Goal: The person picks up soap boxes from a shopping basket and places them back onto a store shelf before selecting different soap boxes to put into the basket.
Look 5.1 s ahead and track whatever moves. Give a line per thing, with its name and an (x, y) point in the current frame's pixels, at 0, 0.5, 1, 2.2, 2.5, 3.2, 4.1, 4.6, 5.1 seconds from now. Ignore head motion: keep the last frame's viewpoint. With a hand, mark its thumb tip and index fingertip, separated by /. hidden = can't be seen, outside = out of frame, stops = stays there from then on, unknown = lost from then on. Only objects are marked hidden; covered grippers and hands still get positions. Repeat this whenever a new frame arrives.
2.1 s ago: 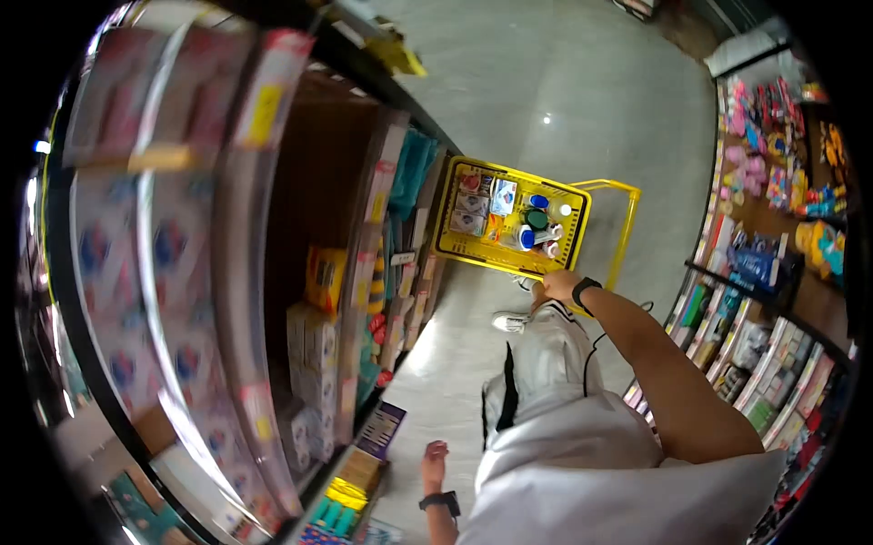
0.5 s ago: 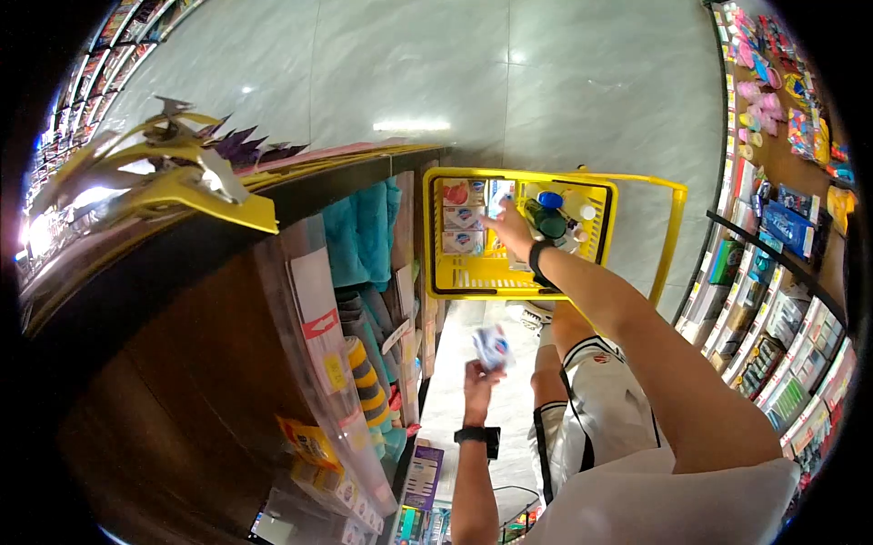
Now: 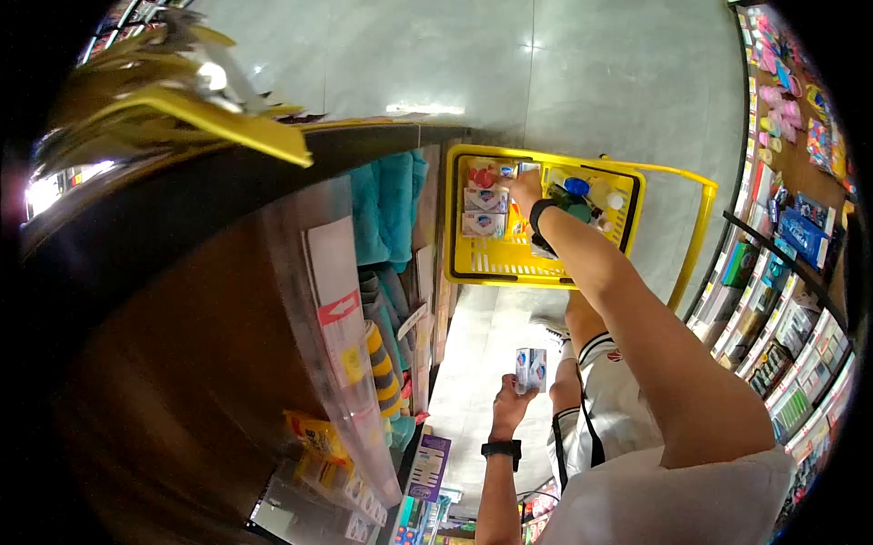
blue and white soap box: (531, 369) (530, 370) (527, 410) (524, 472) (560, 472) (533, 477) (542, 475) stops
gold pomegranate soap box: (487, 176) (487, 177) (485, 181) outside outside outside stops
left hand: (535, 386)/(515, 377) (538, 383)/(519, 376) (535, 417)/(521, 414) (539, 454)/(530, 451) (575, 453)/(575, 450) (546, 458)/(541, 454) (555, 456)/(553, 453) stops
right hand: (499, 175)/(516, 175) (499, 176)/(513, 179) (499, 175)/(514, 170) outside outside outside outside outside outside

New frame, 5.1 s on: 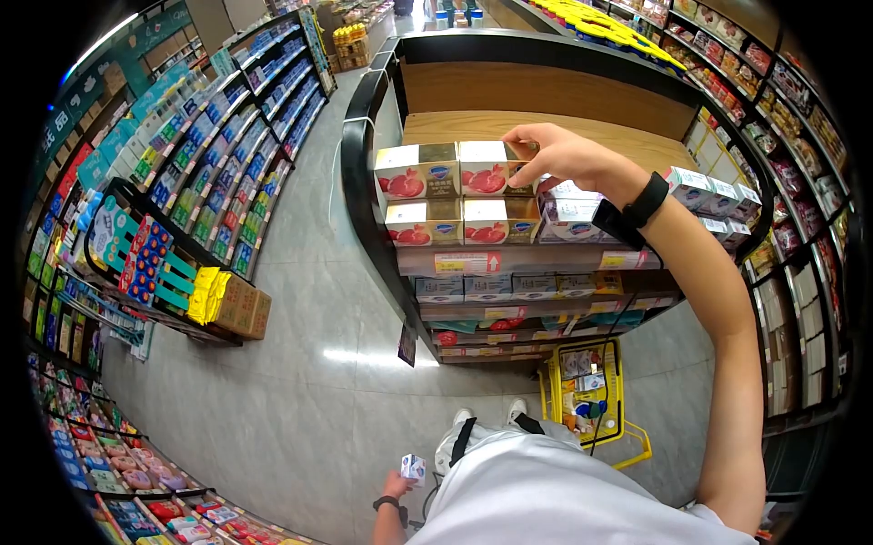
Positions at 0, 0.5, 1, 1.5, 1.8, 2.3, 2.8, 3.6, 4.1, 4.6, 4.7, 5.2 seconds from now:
blue and white soap box: (412, 469) (413, 471) (415, 470) (414, 471) (414, 470) (415, 396) (524, 359) (583, 374) (620, 275) (540, 287) (540, 283) (536, 280)
left hand: (416, 477)/(409, 476) (418, 479)/(411, 478) (419, 478)/(414, 478) (419, 479)/(411, 477) (418, 477)/(410, 475) (412, 414)/(404, 400) (524, 390)/(516, 349) (572, 371)/(569, 356) (476, 406)/(468, 385) (409, 491)/(407, 494) (412, 496)/(410, 500) (404, 464)/(402, 465)
right hand: (511, 180)/(502, 148) (522, 178)/(520, 156) (455, 172)/(457, 137) (467, 170)/(472, 138) (486, 177)/(487, 145) (509, 307)/(500, 281) (536, 378)/(542, 344) (595, 374)/(583, 354) (633, 291)/(623, 250) (552, 298)/(553, 277) (554, 282)/(558, 266) (539, 267)/(547, 259)

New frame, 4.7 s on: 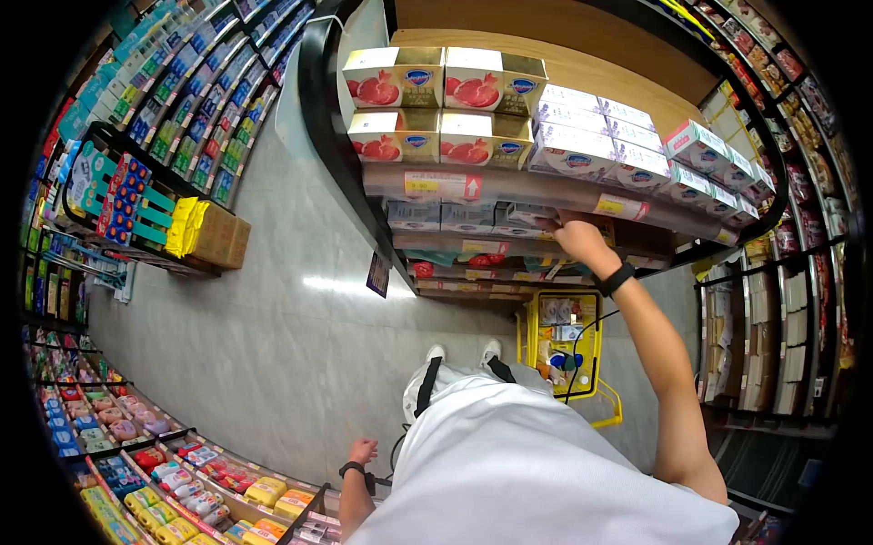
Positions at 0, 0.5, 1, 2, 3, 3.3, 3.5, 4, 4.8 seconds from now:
left hand: (377, 437)/(376, 441) (370, 403)/(368, 403) (370, 420)/(369, 422) (361, 418)/(360, 419) (363, 424)/(363, 426) (364, 415)/(363, 417) (363, 397)/(361, 398) (379, 354)/(380, 353) (483, 342)/(479, 335)
right hand: (542, 221)/(549, 204) (527, 202)/(537, 196) (508, 202)/(520, 199) (489, 203)/(504, 200) (442, 197)/(448, 185) (498, 248)/(501, 240) (525, 352)/(525, 342) (555, 394)/(553, 396) (573, 329)/(581, 341)

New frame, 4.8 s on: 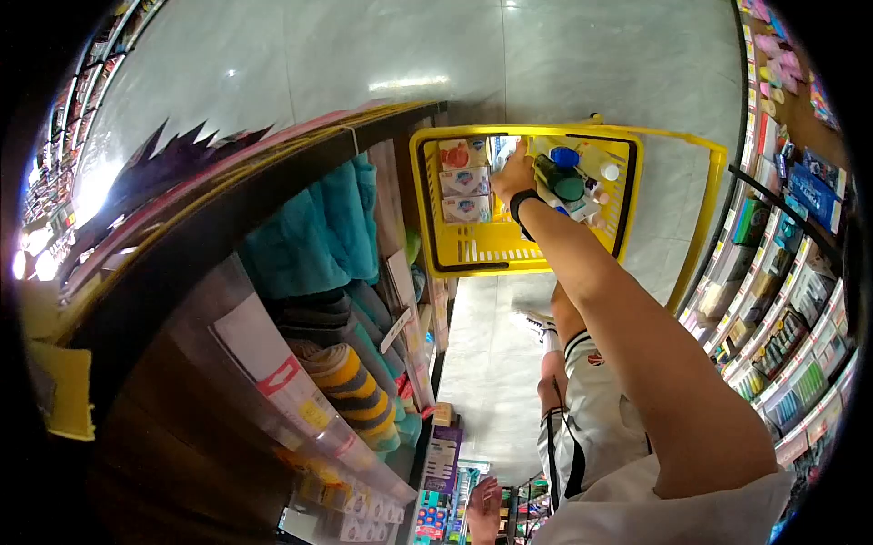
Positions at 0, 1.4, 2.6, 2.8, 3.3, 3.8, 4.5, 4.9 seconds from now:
blue and white soap box: (506, 154) (538, 474) (515, 496) (515, 493) (500, 473) (519, 485) (522, 480) (502, 498)
green and white soap box: (465, 208) (464, 209) (534, 283) (511, 403) outside hidden hidden hidden
left hand: (498, 488)/(491, 478) (558, 479)/(539, 463) (537, 467)/(515, 457) (536, 463)/(514, 449) (531, 447)/(513, 439) (533, 452)/(521, 444) (535, 447)/(524, 442) (519, 465)/(502, 457)
right hand: (498, 170)/(522, 139) (462, 208)/(496, 189) (538, 292)/(532, 280) (522, 429)/(501, 406) outside unknown

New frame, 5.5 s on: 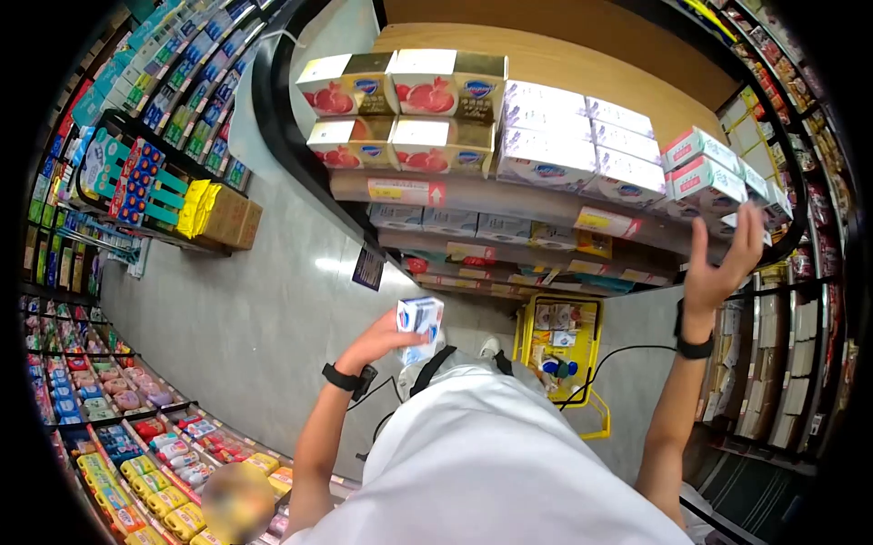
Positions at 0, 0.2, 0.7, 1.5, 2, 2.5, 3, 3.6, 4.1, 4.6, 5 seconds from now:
blue and white soap box: (420, 327) (450, 336) (484, 320) (442, 249) (442, 217) (415, 211) stops
left hand: (425, 333)/(434, 311) (456, 348)/(469, 315) (485, 329)/(488, 296) (407, 268)/(395, 239) (418, 253)/(393, 224) (399, 241)/(383, 228) (405, 239)/(378, 217) (415, 239)/(403, 223) (391, 235)/(392, 229) (382, 232)/(384, 214) (378, 238)/(379, 220)
right hand: (707, 214)/(742, 200) (581, 287)/(593, 250) (488, 332)/(489, 301) (439, 266)/(445, 238) (447, 238)/(462, 212) (416, 251)/(436, 223) (409, 246)/(425, 210) (416, 238)/(426, 203) (421, 224)/(429, 213) stops

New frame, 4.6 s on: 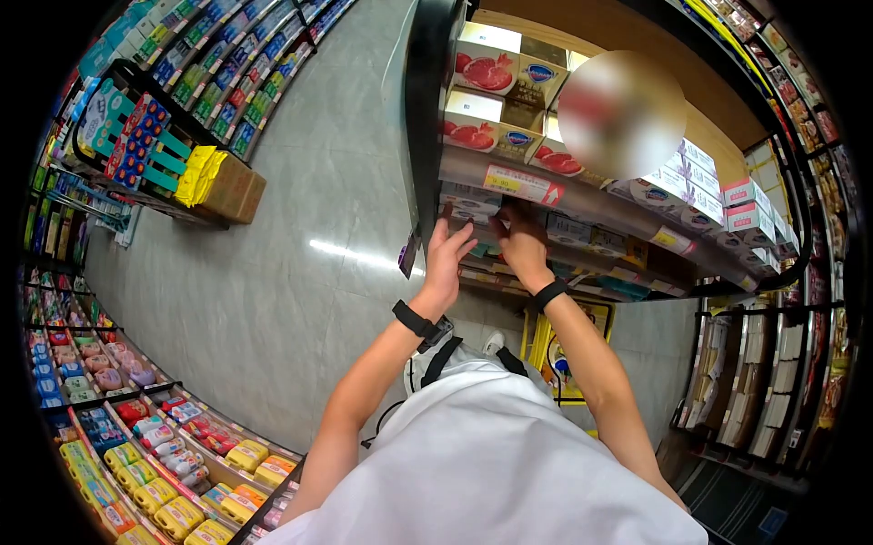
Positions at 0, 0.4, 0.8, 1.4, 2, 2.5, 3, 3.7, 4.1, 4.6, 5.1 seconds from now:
purple and white soap box: hidden hidden hidden (569, 316) (569, 316) (567, 316) (550, 323) (458, 358) (518, 354) (458, 348) (383, 394)
gold pomegranate soap box: hidden hidden hidden (584, 319) (584, 319) (584, 319) (584, 319) (584, 319) (571, 324) (580, 361) (580, 358)
left hand: (469, 224)/(460, 205) (460, 230)/(456, 211) (460, 287)/(457, 275) (395, 342)/(395, 341) (470, 340)/(472, 334) (512, 326)/(509, 313) (566, 323)/(551, 314) (473, 359)/(467, 345) (533, 358)/(531, 339) (482, 355)/(475, 339) (393, 400)/(378, 385)
right hand: (496, 218)/(504, 211) (498, 218)/(504, 211) (530, 332)/(533, 321) (552, 407)/(551, 408) (582, 338)/(585, 333) (572, 326)/(579, 326) (558, 341)/(569, 332) (587, 328)/(596, 323) (575, 330)/(581, 329) (582, 375)/(589, 359) (583, 373)/(583, 359)

